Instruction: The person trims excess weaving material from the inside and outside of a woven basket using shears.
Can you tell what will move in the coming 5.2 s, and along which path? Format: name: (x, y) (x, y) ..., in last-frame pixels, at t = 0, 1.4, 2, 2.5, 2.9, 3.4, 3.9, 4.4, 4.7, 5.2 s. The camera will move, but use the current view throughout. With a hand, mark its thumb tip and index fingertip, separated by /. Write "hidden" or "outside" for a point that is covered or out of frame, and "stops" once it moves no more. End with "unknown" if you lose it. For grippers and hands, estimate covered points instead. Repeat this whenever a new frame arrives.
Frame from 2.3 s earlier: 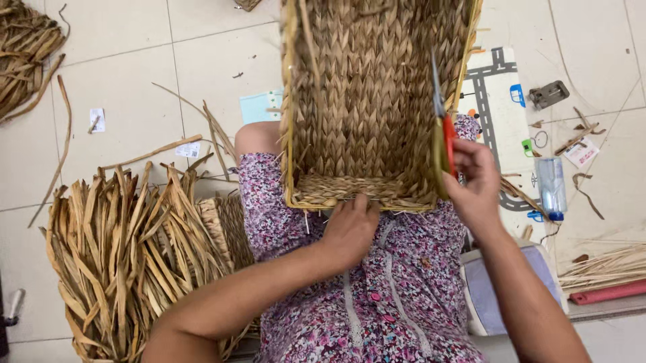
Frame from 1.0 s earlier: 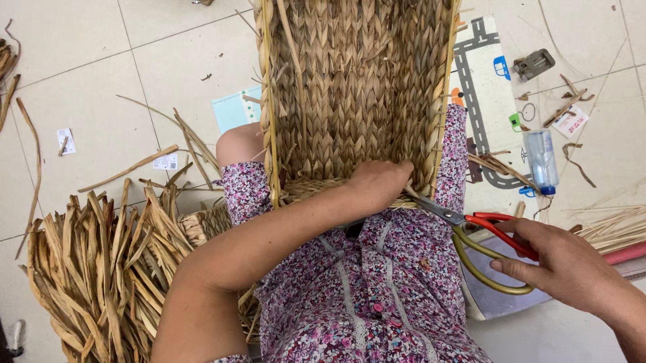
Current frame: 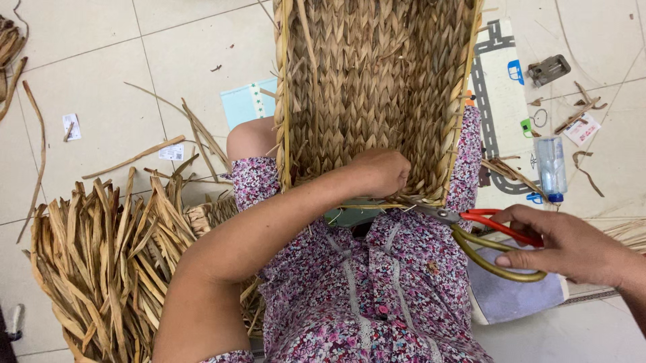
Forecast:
rectangular woven basket: (371, 96) (379, 102) (379, 103) (384, 103) (375, 100) (365, 93) (229, 70) (328, 109) (360, 124) (352, 117)
shears with red and olive handles: (466, 227) (355, 202) (360, 200) (347, 200) (358, 200) (381, 198) (409, 15) (500, 35) (532, 81) (528, 110)
long dried fiber strip: (308, 45) (299, 52) (299, 54) (303, 55) (296, 50) (290, 30) (190, 132) (323, 188) (343, 189) (332, 188)
left hand: (399, 182)/(396, 187) (330, 173)/(336, 170) (330, 172)/(334, 168) (330, 171)/(333, 165) (324, 137)/(321, 122) (274, 77)/(273, 77) (226, 173)/(247, 143) (352, 213)/(355, 200) (368, 230)/(368, 223) (455, 178)/(449, 175)
right hand: (489, 257)/(493, 229) (371, 217)/(384, 197) (376, 218)/(385, 196) (361, 218)/(367, 195) (377, 221)/(377, 202) (383, 242)/(387, 219) (382, 47)/(415, 24) (457, 81)/(490, 62) (495, 121)/(530, 99) (533, 172)/(558, 128)

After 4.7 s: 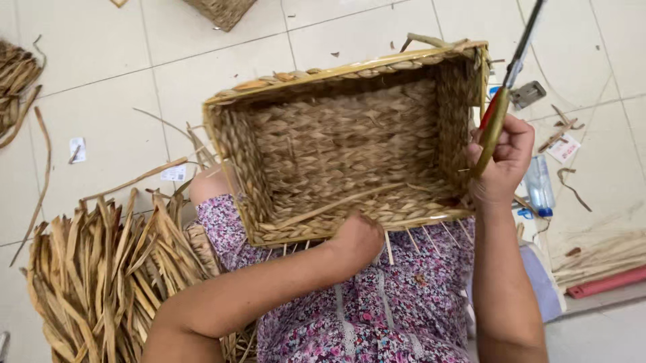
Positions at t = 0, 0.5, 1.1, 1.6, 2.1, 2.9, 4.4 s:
shears with red and olive handles: (502, 101) (500, 128) (519, 228) (510, 226) (499, 221) (488, 213) (463, 225)
long dried fiber strip: (333, 206) (322, 204) (332, 210) (334, 210) (333, 210) (319, 213) (294, 224)
left hand: (359, 246)/(358, 238) (440, 192)/(434, 189) (441, 201)/(443, 203) (436, 200)/(441, 201) (432, 202)/(446, 201) (411, 193)/(422, 193) (394, 210)/(393, 211)
right hand: (471, 138)/(502, 117) (509, 185)/(528, 143) (562, 291)/(564, 223) (548, 280)/(541, 216) (529, 261)/(520, 214) (511, 255)/(521, 207) (493, 265)/(496, 217)

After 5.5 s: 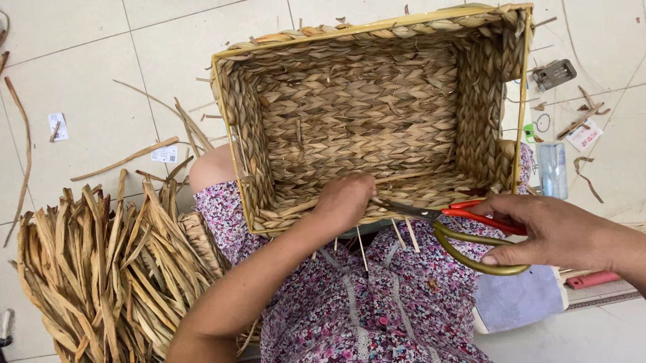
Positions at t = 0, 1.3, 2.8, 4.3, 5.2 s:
rectangular woven basket: (368, 121) (375, 135) (377, 134) (381, 130) (361, 134)
shears with red and olive handles: (449, 222) (450, 218) (440, 203) (400, 224) (348, 234)
long dried fiber strip: (303, 208) hidden hidden (377, 191) (375, 120)
left hand: (367, 190)/(368, 195) (385, 196)/(394, 196) (371, 182)/(383, 186) (320, 208)/(326, 205) (287, 200)/(290, 192)
right hand: (479, 258)/(480, 220) (475, 248)/(486, 216) (462, 221)/(464, 194) (429, 252)/(422, 215) (381, 270)/(371, 223)

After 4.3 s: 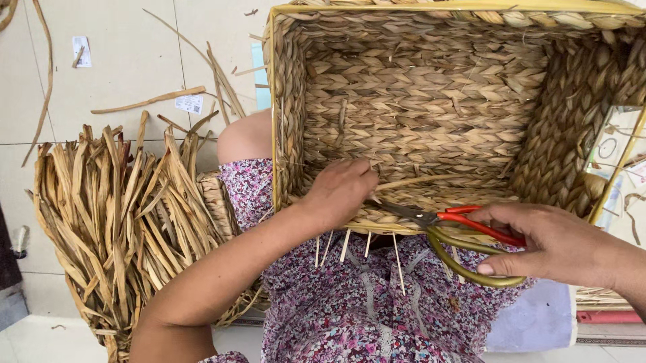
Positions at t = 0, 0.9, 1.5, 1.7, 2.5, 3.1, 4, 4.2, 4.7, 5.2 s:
rectangular woven basket: (449, 121) (428, 122) (423, 124) (422, 124) (412, 128) (412, 128) (435, 123) stops
shears with red and olive handles: (444, 227) (385, 226) (357, 216) (360, 216) (384, 203) (413, 225) (399, 209) (397, 207) (390, 206) (386, 197)
long dried fiber strip: (414, 182) (431, 105) (436, 91) (444, 90) (379, 76) (230, 81) stops
left hand: (358, 191)/(364, 189) (327, 177)/(330, 168) (323, 171)/(329, 162) (323, 168)/(328, 159) (315, 157)/(312, 146) (328, 201)/(335, 188) (328, 179)/(332, 176) (327, 184)/(332, 183) (327, 181)/(333, 179) (306, 188)/(309, 183)
right hand: (473, 265)/(469, 222) (417, 272)/(411, 219) (381, 250)/(377, 211) (385, 242)/(379, 213) (412, 243)/(411, 204) (439, 267)/(441, 223) (424, 241)/(423, 207) (422, 233)/(416, 200) (406, 222)/(405, 202) (408, 227)/(406, 192)

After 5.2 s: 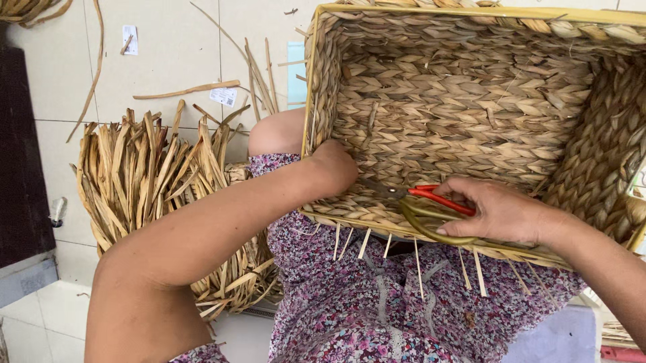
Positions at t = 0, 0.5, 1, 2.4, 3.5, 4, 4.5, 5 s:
rectangular woven basket: (472, 129) (472, 129) (471, 127) (472, 128) (476, 141) (482, 126) (459, 110) (376, 51)
shears with red and olive handles: (414, 202) (402, 207) (401, 208) (407, 207) (443, 191) (454, 166) (553, 138) outside
left hand: (331, 183)/(334, 179) (333, 184)/(336, 179) (335, 182)/(338, 176) (341, 181)/(342, 180) (363, 202)/(366, 201) (289, 122)/(291, 117) (310, 108)/(317, 117) (427, 116)/(421, 133)
right hand: (435, 235)/(436, 199) (424, 232)/(419, 202) (422, 230)/(414, 203) (425, 232)/(421, 203) (455, 233)/(463, 204) (462, 208)/(476, 177) (549, 193)/(581, 156) outside

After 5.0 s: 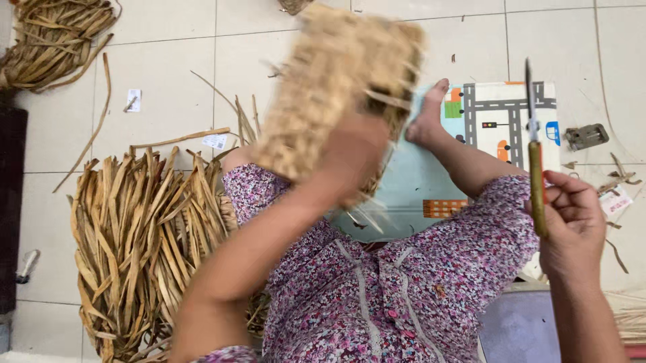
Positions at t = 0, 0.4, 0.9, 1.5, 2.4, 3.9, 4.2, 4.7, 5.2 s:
rectangular woven basket: (338, 101) (385, 127) (336, 108) (362, 117) (367, 169) (286, 160) (286, 173) (324, 164) (337, 171)
shears with red and olive handles: (535, 156) (576, 199) hidden hidden hidden (432, 241) (430, 241) (410, 236) (383, 229)
left hand: (376, 133)/(374, 147) (404, 181)/(403, 177) (345, 112)/(335, 117) (353, 155)/(354, 150) (351, 224)/(354, 216) (238, 176)/(228, 159) (220, 188)/(212, 165) (273, 153)/(257, 132) (284, 155)/(289, 140)
right hand: (536, 200)/(551, 186) (560, 240)/(578, 227) (517, 237)/(525, 235) (512, 249)/(508, 242) (454, 140)/(441, 140) (425, 243)/(434, 248) (418, 242)/(422, 242) (439, 233)/(439, 233) (512, 239)/(511, 229)

